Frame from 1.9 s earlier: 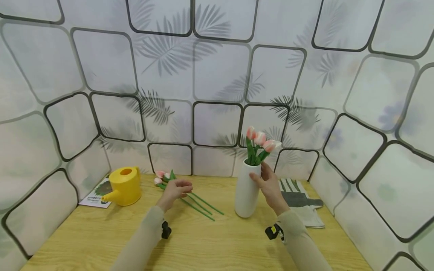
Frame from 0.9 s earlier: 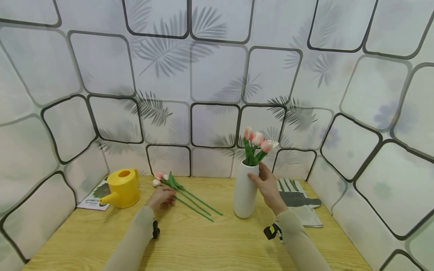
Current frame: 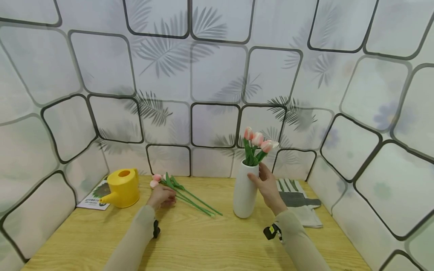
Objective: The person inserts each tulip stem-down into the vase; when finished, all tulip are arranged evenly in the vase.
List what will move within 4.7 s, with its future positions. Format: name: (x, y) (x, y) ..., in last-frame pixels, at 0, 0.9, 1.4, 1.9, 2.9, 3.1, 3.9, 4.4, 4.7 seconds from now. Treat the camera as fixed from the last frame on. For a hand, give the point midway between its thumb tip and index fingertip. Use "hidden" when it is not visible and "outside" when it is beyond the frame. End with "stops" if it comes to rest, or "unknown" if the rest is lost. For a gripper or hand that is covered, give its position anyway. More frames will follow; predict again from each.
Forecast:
pale pink tulip: (180, 199) (173, 185) (176, 167) (186, 156) (194, 140) (198, 138) (222, 129) (233, 138) (234, 139)
left hand: (176, 193) (172, 179) (179, 163) (188, 152) (194, 136) (198, 133) (227, 130) (238, 142) (240, 144)

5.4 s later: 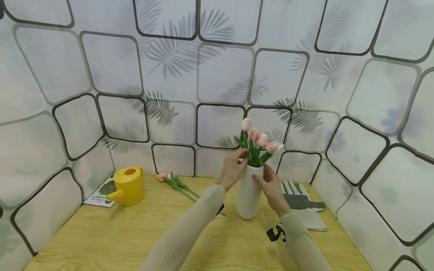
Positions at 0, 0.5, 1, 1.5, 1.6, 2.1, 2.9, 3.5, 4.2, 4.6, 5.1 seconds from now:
left hand: (250, 153) (250, 156) (248, 156) (248, 157) (249, 157) (247, 159) (229, 167) (207, 182) (194, 191) (186, 190) (179, 187)

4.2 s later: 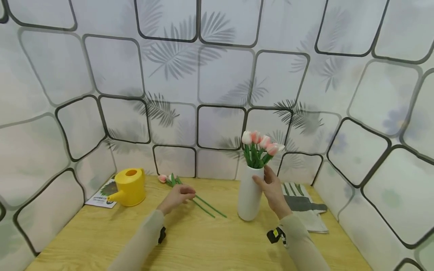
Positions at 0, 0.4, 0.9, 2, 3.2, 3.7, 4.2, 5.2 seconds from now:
deeper pink tulip: (186, 196) (186, 196) (183, 196) (181, 190) (183, 169) (190, 162) (196, 153) (209, 131)
left hand: (195, 192) (186, 191) (180, 188) (178, 186) (183, 164) (189, 156) (196, 149) (211, 128)

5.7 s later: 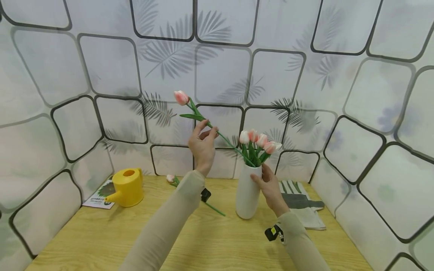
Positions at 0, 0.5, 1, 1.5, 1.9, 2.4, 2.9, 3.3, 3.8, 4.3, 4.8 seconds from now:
deeper pink tulip: (210, 126) (218, 126) (229, 129) (238, 138) (246, 143) (254, 148) (257, 151) (260, 152) (260, 155) (255, 156) (253, 156)
left hand: (214, 123) (223, 125) (234, 131) (244, 141) (251, 149) (256, 157) (254, 161) (256, 160) (258, 163) (253, 165) (243, 164)

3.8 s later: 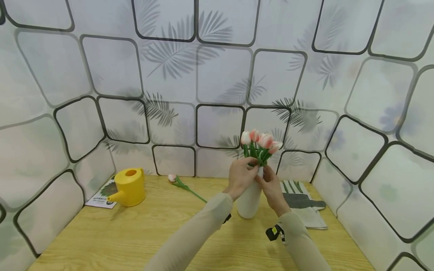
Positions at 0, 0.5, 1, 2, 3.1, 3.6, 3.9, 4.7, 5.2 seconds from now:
white-pink tulip: (195, 194) (195, 194) (195, 194) (195, 194) (195, 194) (195, 194) (195, 196) (194, 195) (190, 181)
left hand: (259, 163) (255, 164) (244, 163) (213, 176) (190, 187) (188, 189) (187, 190) (191, 187) (188, 174)

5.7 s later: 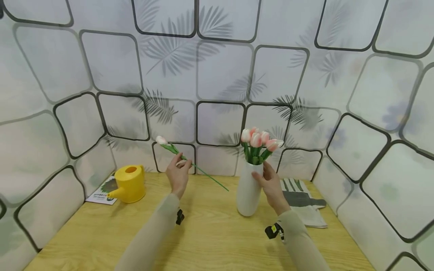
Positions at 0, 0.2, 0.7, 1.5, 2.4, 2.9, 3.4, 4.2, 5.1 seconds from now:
white-pink tulip: (189, 161) (188, 156) (191, 148) (199, 133) (218, 124) (231, 130) (237, 141) (246, 147) (251, 151)
left hand: (187, 155) (187, 151) (189, 142) (200, 129) (222, 123) (236, 131) (241, 143) (246, 152) (251, 157)

